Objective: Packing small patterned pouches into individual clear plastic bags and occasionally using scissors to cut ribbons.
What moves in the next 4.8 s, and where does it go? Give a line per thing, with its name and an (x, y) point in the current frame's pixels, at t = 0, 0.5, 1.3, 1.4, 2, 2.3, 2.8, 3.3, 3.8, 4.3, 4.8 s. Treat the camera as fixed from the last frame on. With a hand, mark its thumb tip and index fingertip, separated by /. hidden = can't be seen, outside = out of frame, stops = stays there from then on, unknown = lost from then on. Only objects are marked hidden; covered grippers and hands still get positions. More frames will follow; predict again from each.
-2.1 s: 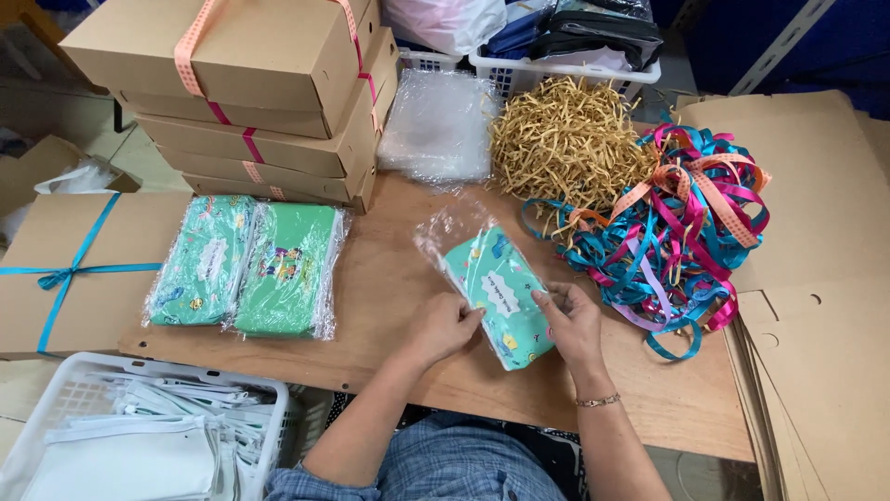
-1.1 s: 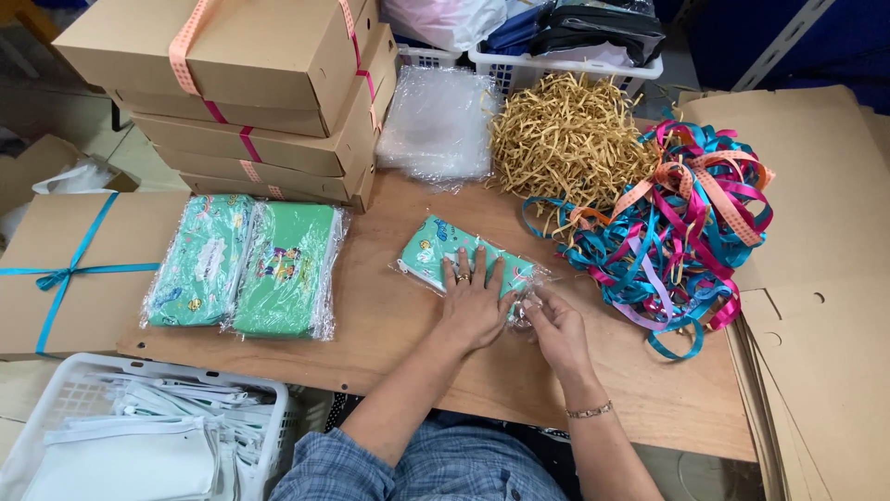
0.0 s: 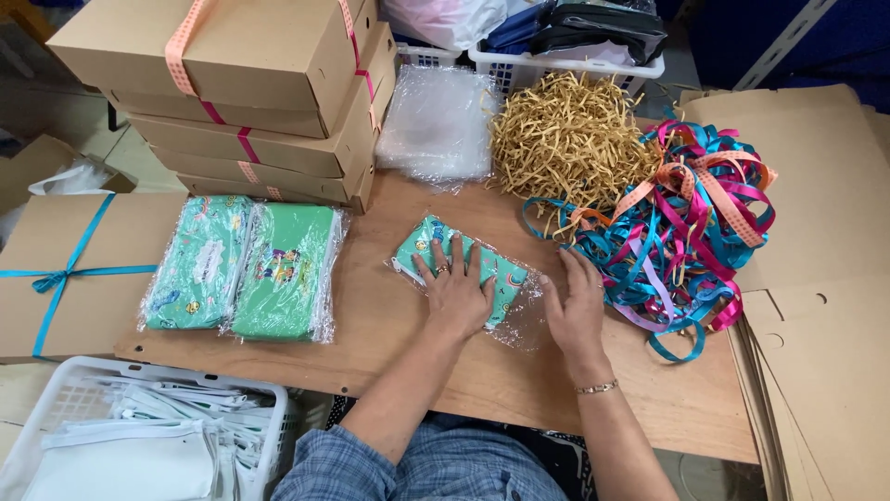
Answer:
teal patterned pouch in clear plastic bag: (462, 271) (435, 266) (445, 280) (445, 281) (444, 277) (456, 285) (455, 282) (458, 286) (462, 285) (458, 299) (476, 309)
left hand: (494, 279)/(475, 249) (464, 265)/(438, 238) (486, 278)/(452, 251) (486, 279)/(452, 252) (489, 276)/(452, 250) (459, 285)/(431, 263) (441, 284)/(427, 249) (459, 283)/(428, 250) (458, 284)/(426, 253) (504, 270)/(491, 261) (489, 253)/(480, 247)
right hand: (543, 277)/(559, 249) (583, 301)/(590, 296) (510, 283)/(530, 290) (508, 281)/(523, 295) (532, 270)/(531, 262) (545, 260)/(550, 263) (423, 298)/(444, 263) (497, 268)/(531, 247) (509, 283)/(536, 259) (532, 269)/(536, 251) (535, 241)/(548, 227)

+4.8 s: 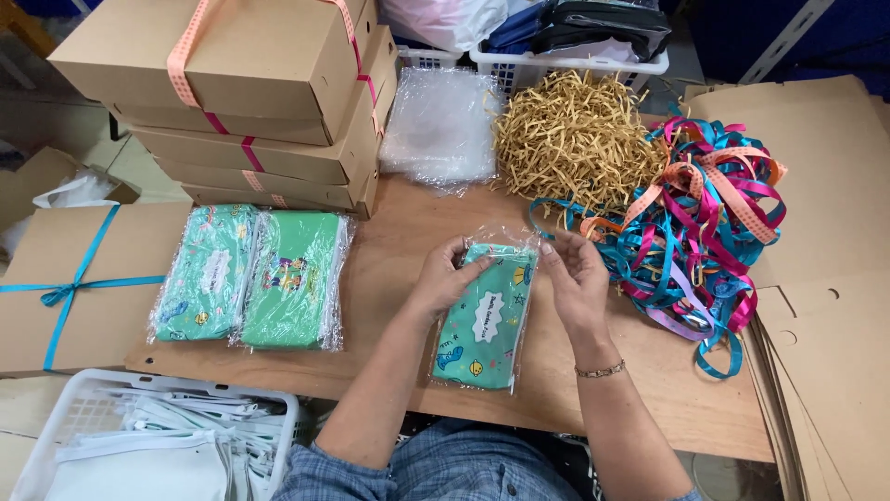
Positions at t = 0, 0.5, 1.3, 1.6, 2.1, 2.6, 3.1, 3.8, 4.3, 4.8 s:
teal patterned pouch in clear plastic bag: (485, 316) (463, 332) (486, 337) stops
left hand: (498, 260)/(488, 254) (475, 272)/(457, 274) (562, 290)/(565, 288) (537, 259)/(542, 264) (522, 256)/(525, 262) (518, 259)/(520, 265) (519, 261)/(521, 267) (520, 263)/(523, 269) (517, 265)/(520, 271) (521, 266)/(522, 278)
right hand: (543, 247)/(556, 232) (621, 252)/(621, 281) (576, 251)/(583, 269) (687, 310)/(696, 311) (703, 342)/(710, 344) (688, 333)/(697, 311) (699, 317)/(698, 306) (683, 345)/(688, 337) (673, 336)/(675, 329) (749, 151)/(751, 134)

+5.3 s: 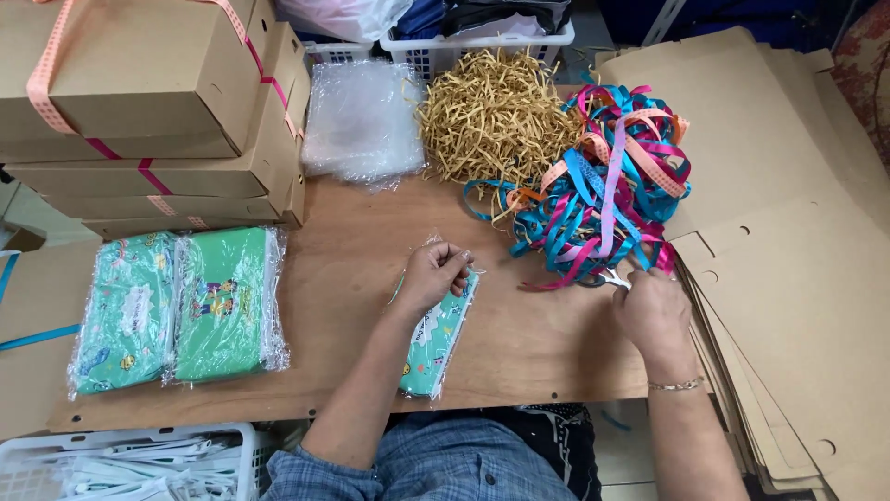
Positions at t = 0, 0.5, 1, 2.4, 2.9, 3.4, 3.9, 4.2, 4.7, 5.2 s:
black-handled scissors: (612, 280) (567, 309) (588, 303) (548, 304) (533, 301) (509, 299) (554, 285) (592, 297) (575, 293) (577, 301)
left hand: (467, 255)/(470, 260) (469, 256)/(473, 260) (467, 257)/(469, 263) (489, 240)/(494, 244) (493, 238)/(495, 242) (502, 243)/(502, 248) (501, 248)/(504, 249) (484, 273)/(484, 254) (416, 295)/(394, 270) (418, 279)/(402, 278)
right hand: (621, 292)/(628, 285) (569, 334)/(578, 335) (607, 313)/(610, 299) (544, 322)/(553, 306) (530, 320)/(538, 312) (495, 317)/(523, 298) (551, 309)/(568, 297) (594, 319)/(613, 294) (561, 290)/(565, 284) (452, 286)/(467, 270)

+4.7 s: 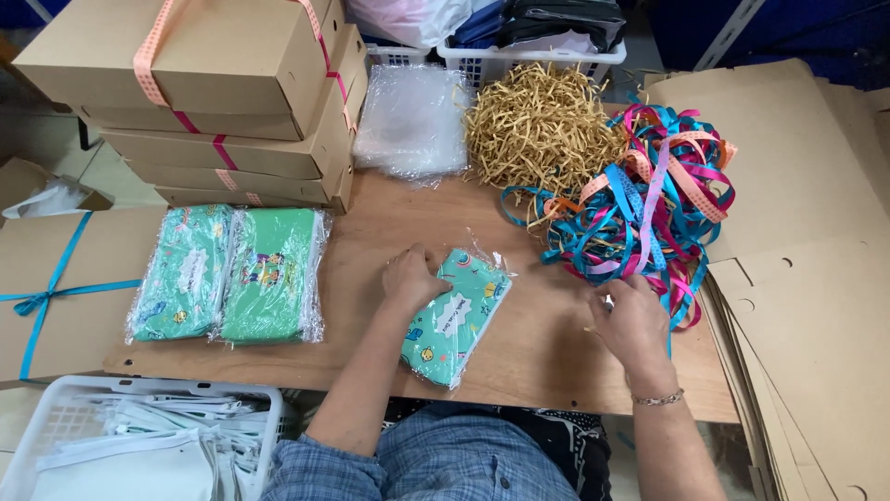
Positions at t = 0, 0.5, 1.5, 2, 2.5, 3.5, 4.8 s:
teal patterned pouch in clear plastic bag: (455, 317) (465, 318) (439, 303) (453, 310) (454, 306) (471, 249) (476, 273)
left hand: (448, 288)/(429, 263) (452, 272)/(436, 271) (418, 223)/(428, 233) (459, 230)/(457, 230) (446, 214)/(452, 227) (453, 190)/(449, 192) (455, 217)/(455, 223)
right hand: (591, 300)/(596, 295) (484, 284)/(499, 271) (687, 205)/(665, 205) (505, 251)/(502, 224) (518, 216)/(508, 235) (522, 198)/(519, 206) (543, 216)/(547, 208)

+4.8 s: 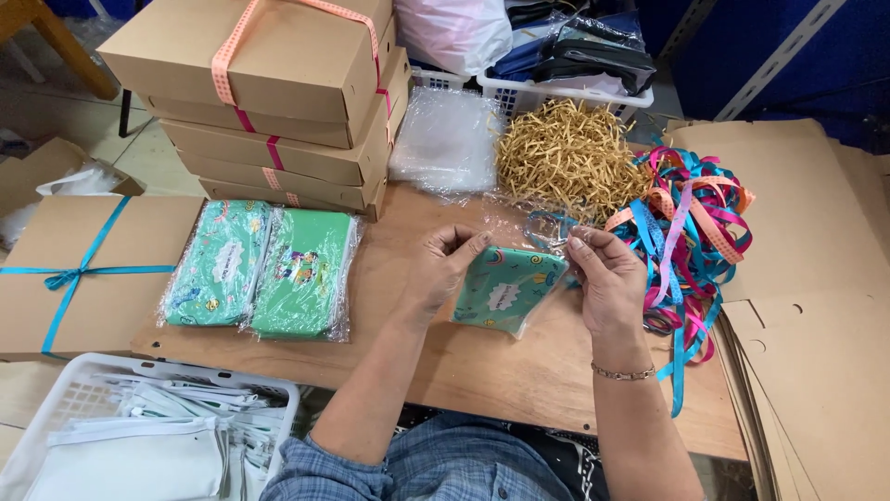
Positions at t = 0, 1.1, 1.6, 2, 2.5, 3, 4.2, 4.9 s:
teal patterned pouch in clear plastic bag: (506, 288) (505, 300) (501, 301) (480, 327) (478, 320) (482, 311) (472, 276) (465, 279)
left hand: (493, 232)/(491, 238) (467, 248)/(488, 250) (486, 254)/(483, 263) (462, 266)/(452, 279) (481, 292)/(462, 260) (485, 314)/(481, 277) (472, 296)/(460, 257) (494, 308)/(470, 276)
right hand: (574, 240)/(578, 233) (566, 261)/(544, 261) (540, 262)/(535, 264) (515, 280)/(515, 291) (504, 290)/(523, 271) (479, 299)/(490, 272) (496, 297)/(513, 280) (498, 277)/(512, 254)

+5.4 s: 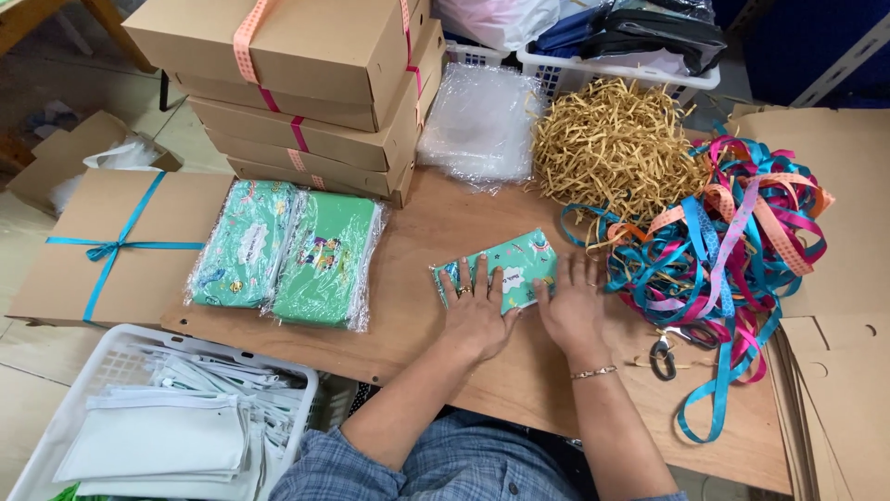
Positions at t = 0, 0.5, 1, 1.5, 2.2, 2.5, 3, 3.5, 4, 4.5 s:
teal patterned pouch in clear plastic bag: (496, 274) (508, 275) (519, 279) (469, 289) (276, 247) (256, 238) (265, 237) (255, 235) (257, 230) (263, 216)
left hand: (518, 307)/(498, 269) (501, 290)/(474, 262) (479, 278)/(469, 264) (417, 286)/(415, 278) (207, 275)/(191, 256) (202, 256)/(186, 246) (237, 270)/(198, 277) (218, 263)/(207, 263) (222, 281)/(209, 275) (229, 280)/(205, 276)
right hand: (534, 279)/(561, 257) (559, 291)/(580, 285) (585, 274)/(591, 272) (521, 291)/(532, 277) (321, 234)/(351, 184) (285, 233)/(318, 179) (305, 253)/(301, 236) (264, 299)/(268, 274) (264, 302)/(272, 263) (276, 258)/(285, 255)

